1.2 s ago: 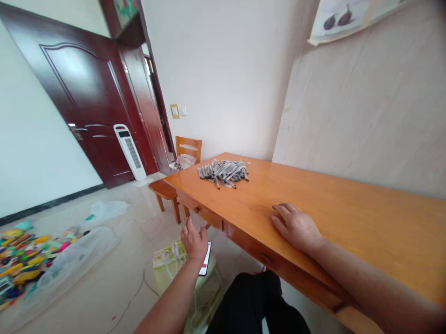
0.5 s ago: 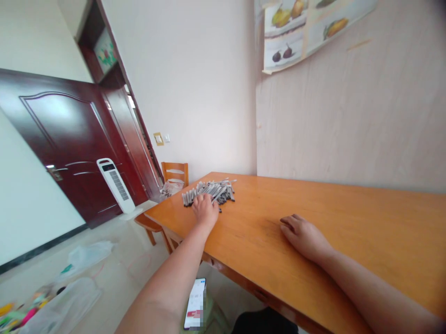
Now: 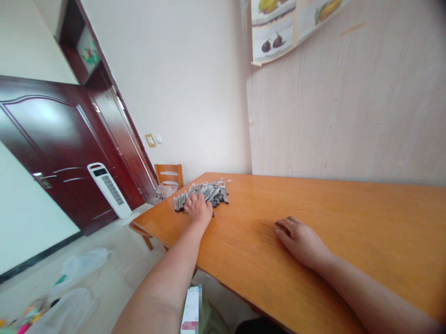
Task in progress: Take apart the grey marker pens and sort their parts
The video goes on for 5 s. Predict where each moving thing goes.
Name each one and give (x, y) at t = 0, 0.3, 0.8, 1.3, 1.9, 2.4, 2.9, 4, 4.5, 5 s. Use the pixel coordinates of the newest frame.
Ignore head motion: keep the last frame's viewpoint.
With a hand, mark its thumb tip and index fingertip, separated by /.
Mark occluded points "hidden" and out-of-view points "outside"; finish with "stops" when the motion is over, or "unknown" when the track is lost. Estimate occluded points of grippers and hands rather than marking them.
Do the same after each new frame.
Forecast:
bunch of grey marker pens: hidden hidden hidden hidden hidden hidden (205, 190) (232, 196) (236, 200) (233, 203)
left hand: (206, 203)/(205, 199) (207, 205)/(206, 202) (206, 200)/(198, 193) (215, 198)/(198, 190) (211, 199)/(200, 191) (210, 198)/(200, 191) (206, 197)/(201, 188) (233, 204)/(231, 195) (238, 209)/(235, 203) (242, 208)/(232, 204)

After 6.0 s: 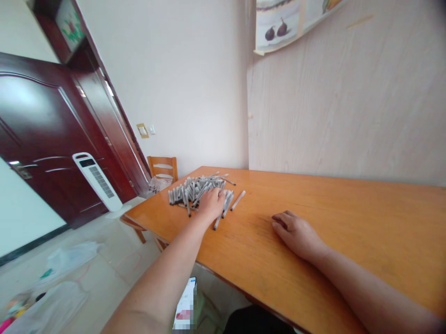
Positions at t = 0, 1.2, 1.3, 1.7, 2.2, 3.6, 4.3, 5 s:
grey marker pen (barrel): (238, 200) (238, 200) (238, 200) (238, 200) (238, 200) (251, 196) (270, 197) (291, 199)
left hand: (225, 193)/(223, 196) (228, 212)/(227, 201) (230, 211)/(227, 200) (211, 200)/(211, 192) (214, 212)/(206, 195) (247, 199)/(246, 199) (273, 196)/(275, 195) (294, 203)/(294, 206)
right hand: (276, 224)/(273, 222) (277, 224)/(272, 222) (277, 224)/(273, 222) (277, 223)/(273, 222) (276, 224)/(273, 222) (275, 222)/(271, 221) (289, 205)/(287, 209) (301, 188)/(287, 195)

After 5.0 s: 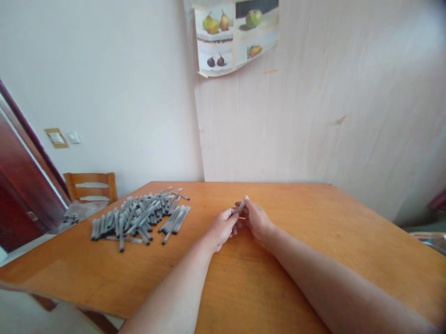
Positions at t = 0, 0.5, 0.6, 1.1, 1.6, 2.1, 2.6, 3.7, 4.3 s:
grey marker pen (barrel): (239, 210) (238, 214) (239, 214) (239, 213) (233, 219) (219, 215) (215, 214) (217, 206) (219, 199)
clear pen cap: hidden hidden hidden hidden (262, 193) (249, 206) hidden hidden (234, 228)
black pen end plug: hidden hidden hidden hidden hidden hidden hidden (227, 222) (231, 213)
left hand: (241, 214)/(242, 216) (242, 212)/(244, 218) (243, 211)/(244, 218) (245, 211)/(246, 216) (239, 212)/(242, 213) (222, 205)/(225, 206) (216, 203)/(219, 204) (214, 200)/(216, 198) (221, 200)/(223, 201)
right hand: (246, 198)/(236, 206) (242, 200)/(239, 208) (243, 199)/(240, 208) (244, 199)/(241, 209) (270, 188)/(262, 192) (248, 203)/(248, 206) (232, 226)/(232, 228) (228, 221)/(231, 230) (233, 215)/(233, 222)

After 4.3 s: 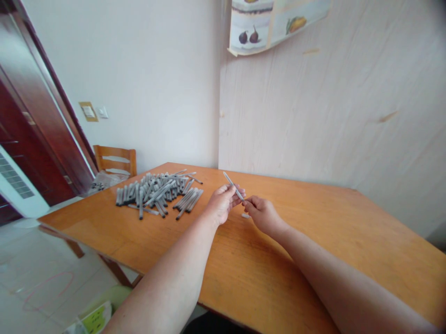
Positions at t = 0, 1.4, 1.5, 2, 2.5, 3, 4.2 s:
grey marker pen (barrel): (233, 186) (230, 188) (230, 188) (233, 187) (231, 190) (232, 190) (225, 190)
black pen end plug: (244, 200) (243, 200) (244, 200) (245, 200) (244, 203) (248, 201) (257, 217)
right hand: (245, 203)/(244, 209) (242, 204)/(245, 207) (244, 202)/(243, 208) (245, 204)/(245, 206) (245, 207)/(246, 207) (248, 205)/(249, 206) (259, 220)/(259, 220)

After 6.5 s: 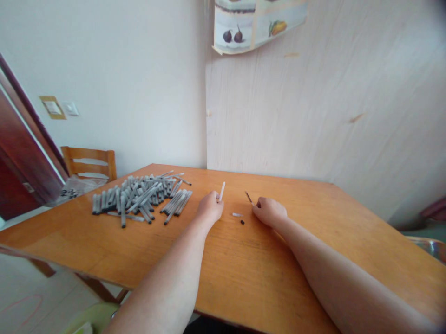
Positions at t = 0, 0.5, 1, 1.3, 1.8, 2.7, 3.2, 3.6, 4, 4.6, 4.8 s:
clear pen cap: (237, 214) (237, 214) (237, 214) (237, 214) (237, 214) (234, 225) (235, 231) stops
black pen end plug: (242, 222) (242, 222) (242, 222) (242, 222) (242, 222) (246, 230) (249, 240) stops
left hand: (221, 203)/(220, 201) (219, 205)/(220, 206) (221, 205)/(219, 205) (219, 207)/(221, 205) (222, 203)/(224, 200) (233, 230)/(239, 229) (228, 212)/(230, 211) (213, 202)/(213, 205) (220, 206)/(217, 208) (222, 208)/(219, 207) (223, 207)/(220, 207)
right hand: (256, 208)/(259, 211) (257, 206)/(259, 210) (257, 206)/(259, 209) (255, 207)/(257, 210) (254, 205)/(256, 208) (252, 233)/(252, 234) (255, 206)/(256, 208) (252, 204)/(256, 207) (253, 208)/(257, 211) (252, 206)/(256, 211) (251, 220)/(255, 223)

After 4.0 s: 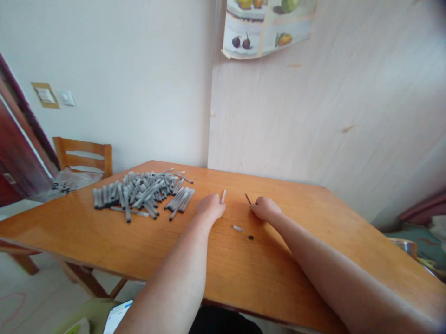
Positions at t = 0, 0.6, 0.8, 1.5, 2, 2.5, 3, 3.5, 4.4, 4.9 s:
grey marker pen: hidden hidden hidden hidden hidden hidden hidden hidden (189, 201) (217, 196)
left hand: (222, 205)/(219, 206) (224, 206)/(221, 205) (225, 206)/(222, 205) (218, 195)/(217, 196) (210, 184)/(209, 182) unknown
right hand: (253, 207)/(256, 211) (253, 205)/(256, 210) (253, 218)/(256, 221) (257, 235)/(255, 233) (263, 222)/(260, 223) (258, 244)/(251, 238) (258, 238)/(256, 235) (264, 222)/(260, 223) (262, 221)/(260, 223) (262, 213)/(260, 215)

